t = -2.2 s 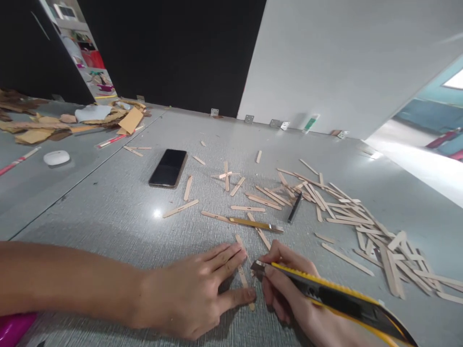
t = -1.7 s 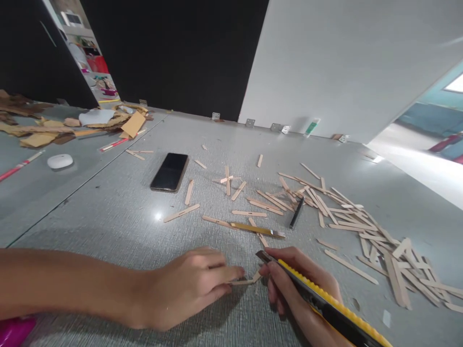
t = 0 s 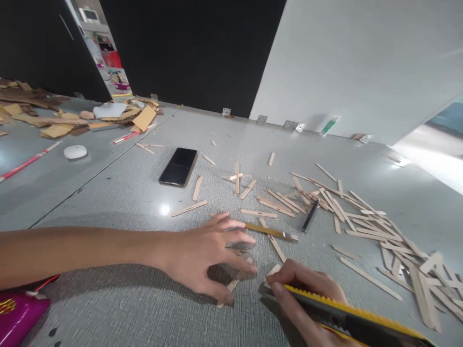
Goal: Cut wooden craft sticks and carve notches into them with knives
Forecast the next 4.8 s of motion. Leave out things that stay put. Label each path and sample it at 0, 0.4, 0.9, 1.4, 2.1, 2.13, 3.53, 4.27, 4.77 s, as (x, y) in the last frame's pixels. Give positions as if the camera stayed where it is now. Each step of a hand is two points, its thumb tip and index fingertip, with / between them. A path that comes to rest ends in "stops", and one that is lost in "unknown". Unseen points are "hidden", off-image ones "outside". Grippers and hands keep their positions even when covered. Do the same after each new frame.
yellow and black utility knife: (344, 320) (315, 300) (302, 297) (302, 293) (312, 299) (306, 301) hidden hidden (309, 283)
left hand: (231, 305)/(256, 272) (236, 308)/(258, 260) (235, 305)/(257, 263) (236, 309)/(253, 269) (237, 306)/(250, 269) (237, 307)/(251, 269) (237, 311)/(256, 264) stops
right hand: (270, 283)/(273, 294) (247, 266)/(249, 285) (243, 267)/(245, 283) (240, 269)/(247, 285) (236, 274)/(249, 292) (236, 275)/(246, 291) unknown

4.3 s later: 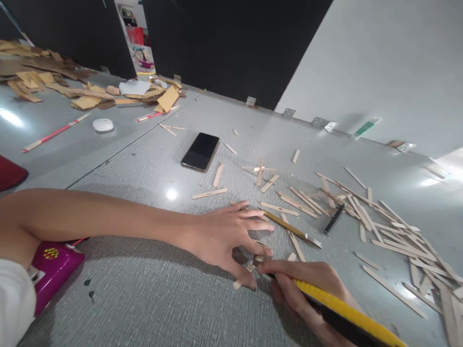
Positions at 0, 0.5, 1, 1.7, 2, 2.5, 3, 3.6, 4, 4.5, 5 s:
yellow and black utility knife: hidden (339, 286) (328, 318) (304, 334) (339, 303) (341, 302) (342, 299) (342, 303) (333, 300) (328, 296) (319, 301)
wooden craft stick: (250, 267) (249, 266) (250, 266) (251, 265) (251, 267) (251, 264) (247, 258) (266, 268) stops
left hand: (255, 297)/(271, 261) (255, 294)/(271, 259) (256, 298)/(271, 256) (255, 292)/(271, 256) (255, 297)/(273, 257) (256, 302)/(268, 245) (262, 250)/(264, 232) (246, 336)/(286, 303) (247, 334)/(287, 300) (247, 336)/(288, 299) (247, 334)/(295, 297)

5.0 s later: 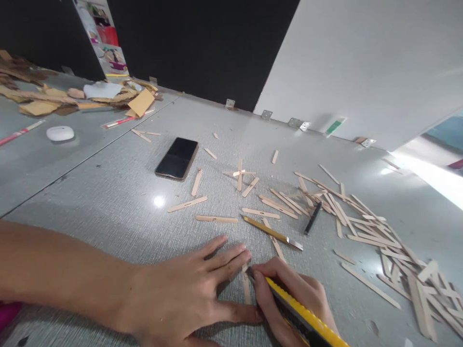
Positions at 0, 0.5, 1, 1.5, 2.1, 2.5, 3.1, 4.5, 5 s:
yellow and black utility knife: (300, 315) (307, 309) (317, 303) (310, 307) (320, 318) (323, 312) (319, 314) (322, 318) (316, 314)
left hand: outside/(276, 314) outside/(265, 289) outside/(269, 297) (235, 337)/(258, 288) (232, 337)/(257, 284) (231, 339)/(257, 285) (231, 335)/(256, 284) (232, 323)/(258, 290) (231, 324)/(256, 288)
right hand: (256, 274)/(256, 291) (251, 266)/(253, 280) (254, 257)/(258, 279) (253, 259)/(261, 285) (251, 260)/(265, 287) (255, 260)/(264, 291) (253, 260)/(264, 293) (255, 262)/(257, 287) (253, 261)/(257, 288)

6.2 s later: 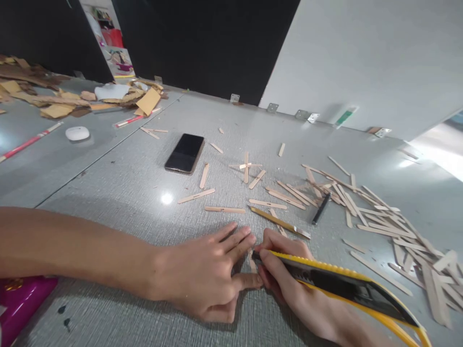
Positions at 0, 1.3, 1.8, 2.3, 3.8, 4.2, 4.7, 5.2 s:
yellow and black utility knife: (339, 283) (318, 306) (310, 307) (315, 307) (312, 319) (336, 312) (321, 306) (353, 301)
wooden craft stick: (252, 261) (255, 275) (249, 278) (249, 275) (246, 276) (247, 275) (251, 264) (260, 264)
left hand: (237, 301)/(265, 272) (239, 314)/(250, 305) (251, 320)/(273, 263) (249, 317)/(270, 276) (253, 304)/(260, 284) (255, 313)/(263, 279) (252, 288)/(264, 249) (239, 293)/(260, 285)
right hand: (260, 247)/(275, 279) (265, 269)/(267, 291) (261, 274)/(263, 293) (260, 272)/(264, 296) (254, 278)/(269, 300) (261, 268)/(270, 297) (265, 263)/(268, 281) (281, 250)/(286, 275)

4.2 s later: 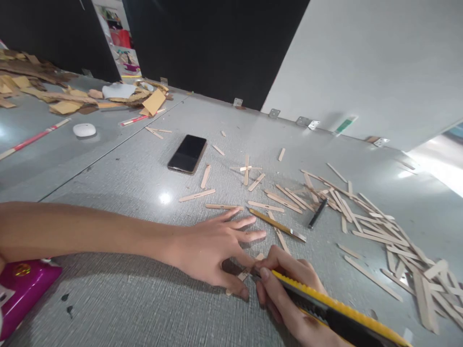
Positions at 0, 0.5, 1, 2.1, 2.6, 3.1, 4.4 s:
yellow and black utility knife: (327, 310) (313, 305) (344, 301) (327, 299) (336, 299) hidden (300, 307)
wooden craft stick: (244, 274) (248, 263) (256, 264) stops
left hand: (250, 310)/(259, 279) (248, 287)/(261, 250) (235, 291)/(256, 284) (240, 319)/(268, 278) (236, 311)/(267, 274) (234, 310)/(264, 277) (235, 312)/(266, 277)
right hand: (257, 267)/(265, 295) (261, 262)/(264, 280) (277, 251)/(281, 275) (264, 252)/(268, 275) (265, 252)/(272, 269) unknown

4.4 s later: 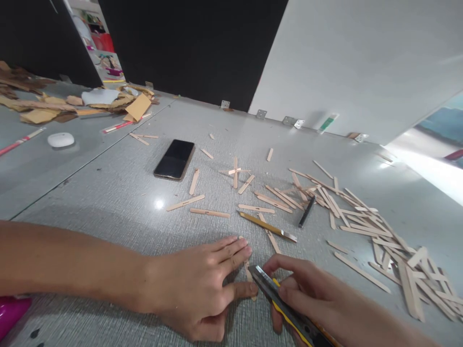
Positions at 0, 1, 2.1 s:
yellow and black utility knife: (293, 310) hidden (293, 287)

